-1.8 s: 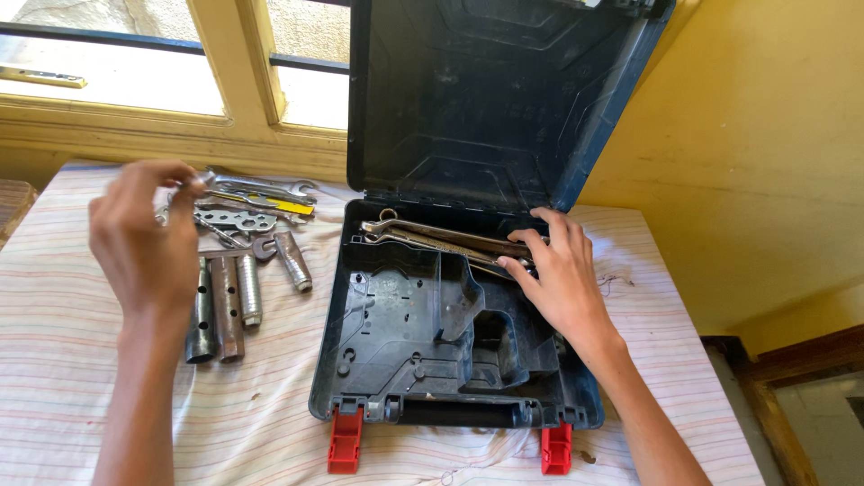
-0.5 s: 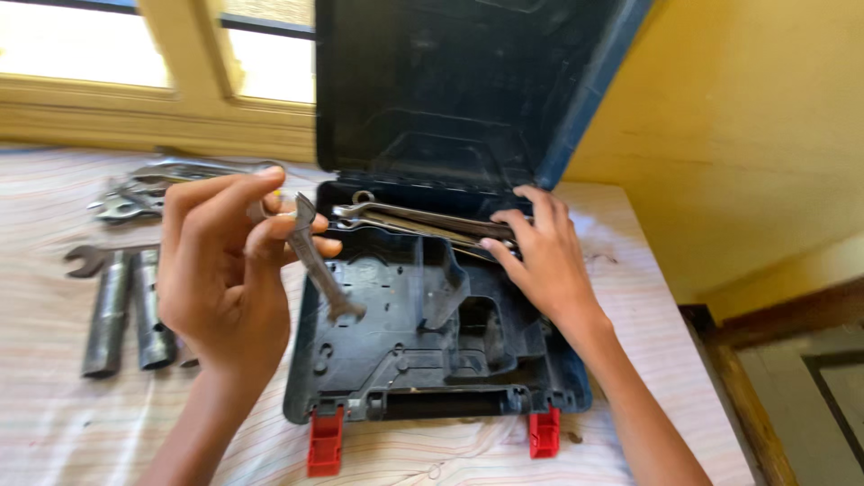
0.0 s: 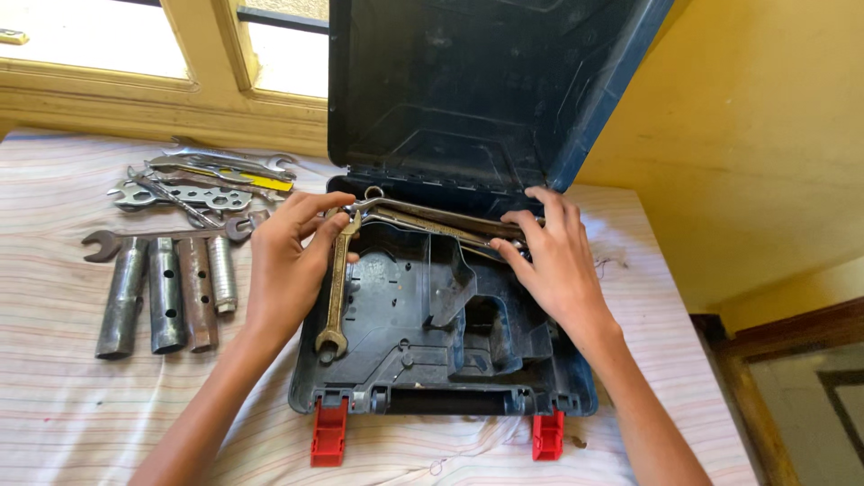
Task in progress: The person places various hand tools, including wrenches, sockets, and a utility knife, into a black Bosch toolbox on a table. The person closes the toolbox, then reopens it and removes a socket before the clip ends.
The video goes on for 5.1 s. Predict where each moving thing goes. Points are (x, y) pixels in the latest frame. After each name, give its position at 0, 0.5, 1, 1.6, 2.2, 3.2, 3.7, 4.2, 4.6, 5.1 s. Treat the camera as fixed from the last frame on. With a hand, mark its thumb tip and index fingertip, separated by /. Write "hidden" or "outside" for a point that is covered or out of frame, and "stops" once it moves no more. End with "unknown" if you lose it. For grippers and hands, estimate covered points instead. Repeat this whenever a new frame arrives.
silver double open-end wrench: (337, 283) (337, 296) (330, 293) (332, 294) (333, 312) stops
flat multi-hole spanner: (182, 197) (182, 197) (182, 197) (182, 197) (182, 197) (182, 197) (182, 197) (182, 197) (182, 197) (205, 209)
left hand: (343, 217)/(351, 200) (345, 228)/(345, 213) (347, 229)/(347, 223) (352, 231)/(348, 227) (357, 240)/(342, 238) (332, 214)/(327, 206) (163, 203)/(186, 191) (222, 198)/(218, 187) (224, 200)/(225, 193) (229, 201)/(219, 194)

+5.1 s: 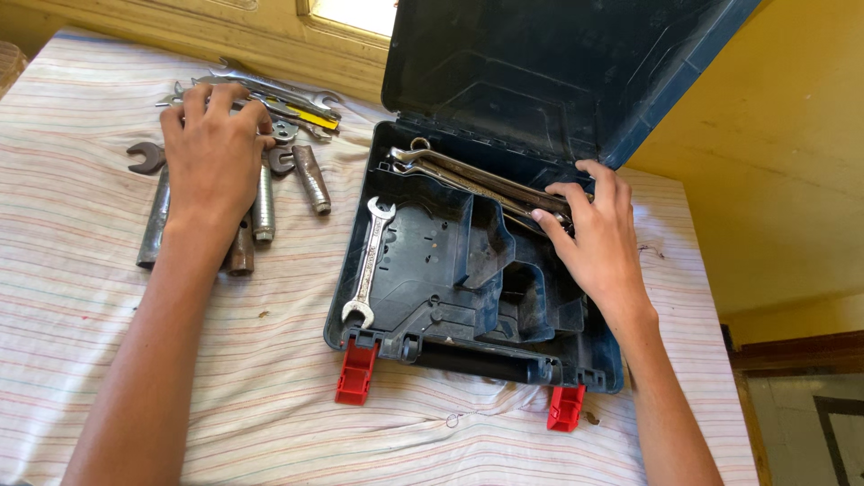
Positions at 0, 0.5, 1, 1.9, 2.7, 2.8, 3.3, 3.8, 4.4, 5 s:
flat multi-hole spanner: (277, 130) (241, 69) (395, 181) (407, 255) (396, 271) stops
small steel open-end wrench: hidden (239, 132) (239, 132) (239, 132) (239, 132) (239, 132) (316, 147) (383, 160) (421, 252) (420, 271)
left hand: (271, 139)/(262, 131) (210, 62)/(216, 71) (374, 136)/(372, 142) (400, 216)/(431, 186) (272, 146)/(289, 110) (246, 136)/(257, 104) (254, 134)/(259, 132) (365, 139)/(348, 92) (433, 227)/(431, 189) (425, 258)/(426, 226)

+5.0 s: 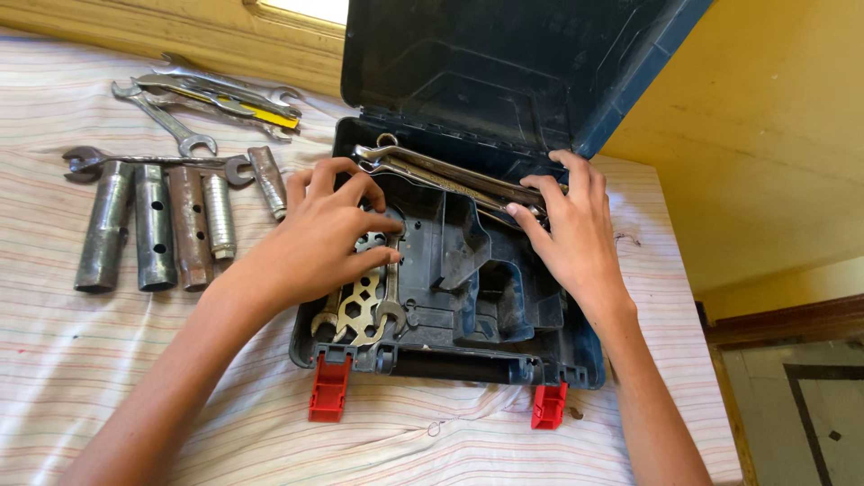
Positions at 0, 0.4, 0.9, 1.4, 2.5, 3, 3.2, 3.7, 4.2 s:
rusty brown open-end wrench: (159, 167) (159, 167) (159, 167) (147, 160) (282, 140) (354, 206) (371, 226) (367, 221) (390, 277)
left hand: (398, 260)/(398, 225) (238, 157)/(246, 131) (246, 188)/(227, 158) (248, 176)/(229, 152) (265, 98)/(217, 90) (312, 120)/(297, 118) (362, 160)/(342, 149) (347, 157)/(338, 135) (392, 208)/(405, 176)

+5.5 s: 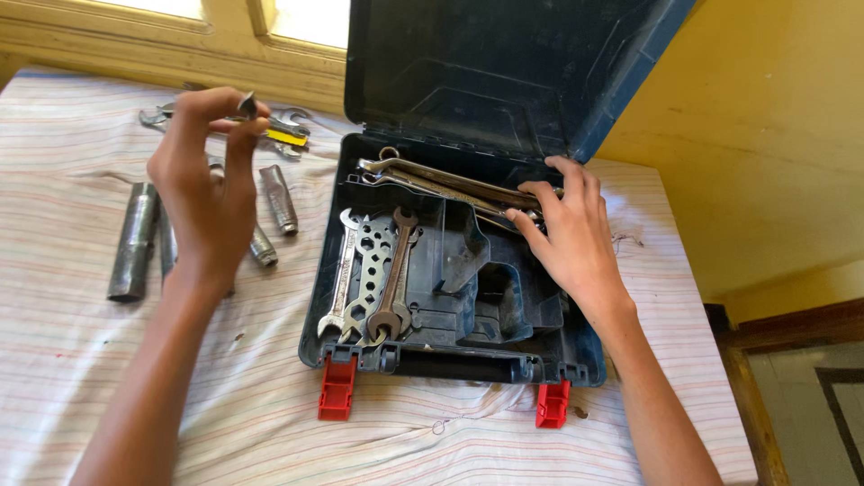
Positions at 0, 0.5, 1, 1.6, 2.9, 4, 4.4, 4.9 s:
thin bent metal lever: (246, 108) (381, 211) (356, 269) (376, 273) stops
dull grey open-end wrench: (159, 123) (159, 123) (159, 123) (159, 123) (170, 130) (370, 258) stops
left hand: (257, 109)/(247, 106) (382, 190)/(374, 126) (378, 200)/(373, 164) (275, 163)/(292, 148) (203, 144)/(209, 144) (374, 202)/(376, 203) (387, 232)/(379, 208) (276, 169)/(286, 150)

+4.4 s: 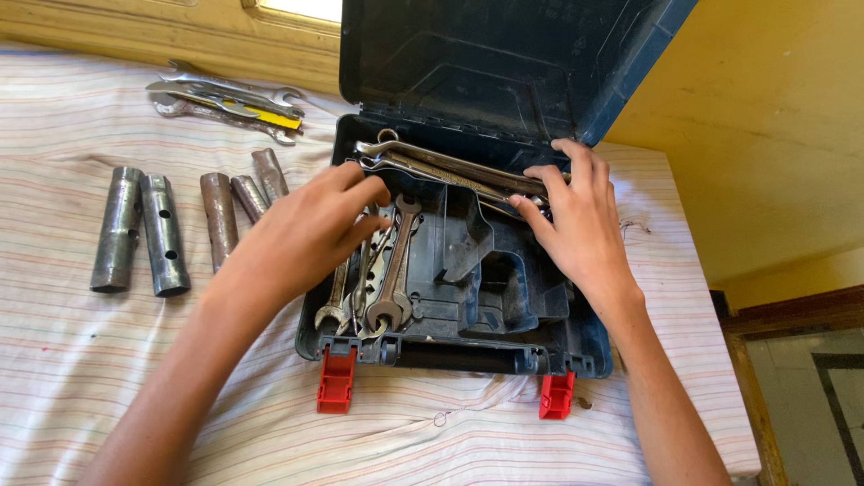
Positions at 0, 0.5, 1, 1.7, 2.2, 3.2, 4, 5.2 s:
flat shiny single-end spanner: (203, 97) (203, 97) (203, 97) (177, 134) (220, 149) (240, 150) (308, 152) (414, 231)
left hand: (385, 224)/(377, 197) (268, 158)/(278, 137) (251, 154)/(245, 124) (254, 154)/(243, 119) (247, 157)/(233, 101) (249, 166)/(235, 142) (326, 159)/(291, 180) (429, 258)/(433, 149)

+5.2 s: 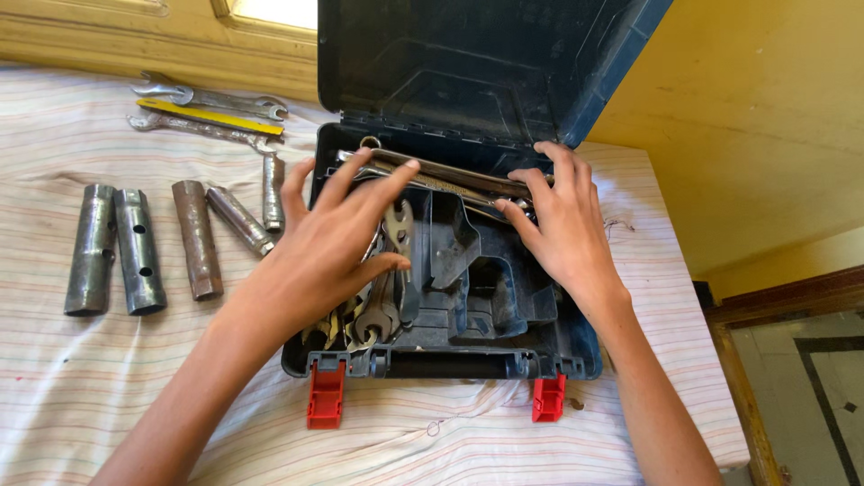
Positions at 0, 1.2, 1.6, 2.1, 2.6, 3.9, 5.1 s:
flat shiny single-end spanner: (400, 236) (407, 256) stops
yellow flat tool and steel wrench: (209, 119) (209, 119) (208, 118) (201, 132) (201, 137) (178, 141) (340, 235)
left hand: (416, 263)/(417, 154) (245, 164)/(252, 118) (252, 170)/(257, 133) (257, 169)/(251, 130) (248, 167)/(245, 138) (217, 139)/(231, 145) (343, 176)/(334, 124)

